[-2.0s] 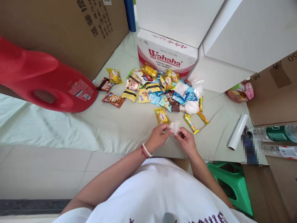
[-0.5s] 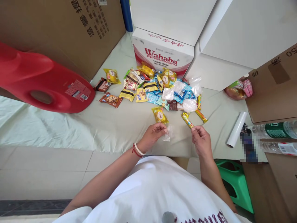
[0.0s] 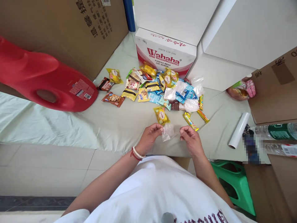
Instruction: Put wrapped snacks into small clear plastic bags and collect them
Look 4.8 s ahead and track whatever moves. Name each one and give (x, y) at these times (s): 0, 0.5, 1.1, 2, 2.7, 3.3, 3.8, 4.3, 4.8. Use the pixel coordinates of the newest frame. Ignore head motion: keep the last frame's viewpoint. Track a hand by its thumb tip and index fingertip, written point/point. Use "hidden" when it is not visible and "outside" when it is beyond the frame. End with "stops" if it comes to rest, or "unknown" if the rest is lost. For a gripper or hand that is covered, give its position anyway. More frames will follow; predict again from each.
clear plastic film sheet: (168, 132) (174, 133) (174, 136) (173, 137) (172, 133) (176, 137) (180, 143) (177, 141) (174, 136)
left hand: (165, 128)/(163, 131) (167, 130)/(166, 135) (172, 131)/(171, 134) (173, 135)/(170, 136) (172, 132)/(170, 133) (170, 132)/(169, 135) (173, 144)/(170, 145) (173, 140)/(170, 142) (165, 132)/(162, 135)
right hand: (181, 130)/(181, 132) (177, 135)/(177, 136) (177, 149)/(173, 150) (177, 150)/(174, 146) (174, 138)/(172, 139) (184, 132)/(184, 135) (197, 129)/(198, 133) (184, 131)/(183, 133) (182, 138)/(184, 140)

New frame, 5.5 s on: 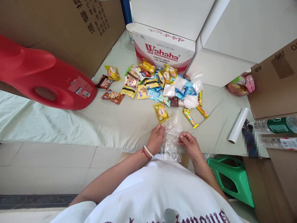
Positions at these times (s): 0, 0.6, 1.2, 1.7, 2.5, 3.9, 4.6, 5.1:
clear plastic film sheet: (172, 136) (170, 135) (168, 135) (166, 135) (169, 135) (160, 133) (158, 130) (158, 130)
folded clear plastic film: (169, 90) (169, 90) (169, 90) (169, 90) (169, 90) (169, 90) (169, 89) (177, 84)
left hand: (166, 122)/(165, 131) (161, 124)/(165, 127) (161, 124)/(165, 126) (159, 123)/(164, 126) (160, 123)/(163, 126) (152, 132)/(157, 128) (143, 131)/(147, 126) (145, 132)/(147, 125)
right hand: (180, 135)/(180, 138) (182, 131)/(182, 131) (176, 132)/(175, 133) (173, 132)/(173, 131) (187, 133)/(188, 133) (173, 123)/(176, 125) (171, 92)/(175, 88) (179, 85)/(179, 83)

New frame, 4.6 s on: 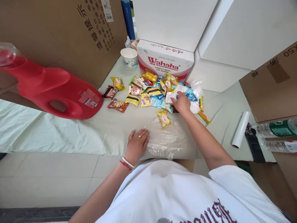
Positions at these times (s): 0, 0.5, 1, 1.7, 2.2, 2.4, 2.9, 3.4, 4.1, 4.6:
folded clear plastic film: (171, 97) (178, 91) (203, 95) (205, 97) stops
folded clear plastic film: (181, 89) (180, 89) (201, 93) stops
left hand: (148, 138)/(150, 133) (149, 139)/(151, 132) (146, 142)/(147, 137) (147, 141)/(150, 131) (147, 141)/(150, 132) (148, 141)/(150, 132) (147, 141)/(150, 132) (147, 141)/(150, 132) (140, 146)/(140, 138) (144, 142)/(143, 130)
right hand: (173, 99)/(177, 95) (180, 92)/(180, 91) (209, 89)/(211, 86) (168, 100)/(174, 98) (170, 100)/(173, 99) (167, 103)/(171, 98) (172, 106)/(179, 103) (171, 108)/(179, 105) (172, 112)/(179, 109) (176, 110)/(179, 104)

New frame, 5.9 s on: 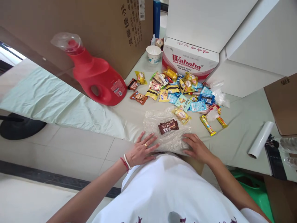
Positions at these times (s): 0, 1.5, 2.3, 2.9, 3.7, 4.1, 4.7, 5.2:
clear plastic film sheet: (167, 131) (164, 128) (170, 127) (169, 127) (194, 129) (261, 111) (249, 95) (250, 97)
dark brown snack packets: (168, 127) (166, 127) (169, 127) (169, 127) (192, 129) (260, 111) (249, 95) (250, 97)
left hand: (153, 155)/(159, 147) (162, 132)/(166, 130) (164, 130)/(166, 130) (166, 129)/(162, 126) (176, 136)/(176, 128) (153, 131)/(152, 128) (152, 132)/(153, 130) (154, 132)/(156, 132)
right hand: (184, 149)/(182, 143) (173, 132)/(167, 131) (169, 134)/(163, 135) (178, 126)/(176, 125) (195, 132)/(194, 125) (261, 107)/(261, 110) (254, 93)/(254, 95) (217, 117)/(214, 116)

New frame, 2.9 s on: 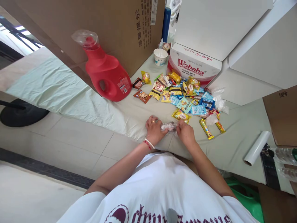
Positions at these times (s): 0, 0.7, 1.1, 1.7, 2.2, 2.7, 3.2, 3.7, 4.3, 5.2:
clear plastic film sheet: (169, 127) (191, 131) (257, 120) (248, 104) stops
dark brown snack packets: (169, 127) (191, 131) (257, 120) (248, 104) stops
clear plastic film sheet: (211, 120) (211, 120) (211, 120) (211, 120) (212, 118) (188, 133) (186, 141) (188, 138) (187, 133) (190, 133)
left hand: (166, 129)/(162, 126) (175, 136)/(176, 128) (153, 130)/(152, 126) (151, 131)/(153, 128) (154, 131)/(156, 130) (184, 136)/(181, 132) (178, 131)/(173, 133) (192, 138)/(185, 139) (183, 137)/(181, 139) (183, 126)/(181, 130)
right hand: (178, 127)/(176, 126) (194, 134)/(193, 127) (258, 117)/(259, 120) (253, 103)/(252, 105) (216, 122)/(213, 120) (191, 133)/(191, 133) (199, 140)/(197, 141) (191, 144)/(191, 143) (194, 136)/(193, 136) (206, 139)/(205, 140)

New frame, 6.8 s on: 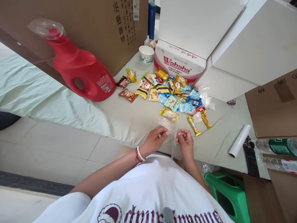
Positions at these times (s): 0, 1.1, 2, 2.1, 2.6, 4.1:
clear plastic film sheet: (172, 133) (165, 137) (159, 140) (156, 138) (162, 138) (164, 134)
left hand: (169, 133)/(167, 136) (143, 130)/(149, 121) (139, 147)/(136, 153) (136, 140)/(131, 149) (159, 130)/(160, 123) (155, 136)/(153, 123)
right hand: (178, 133)/(180, 131) (180, 139)/(183, 131) (182, 126)/(181, 128) (181, 124)/(180, 127) (176, 124)/(175, 124) (171, 112)/(172, 111)

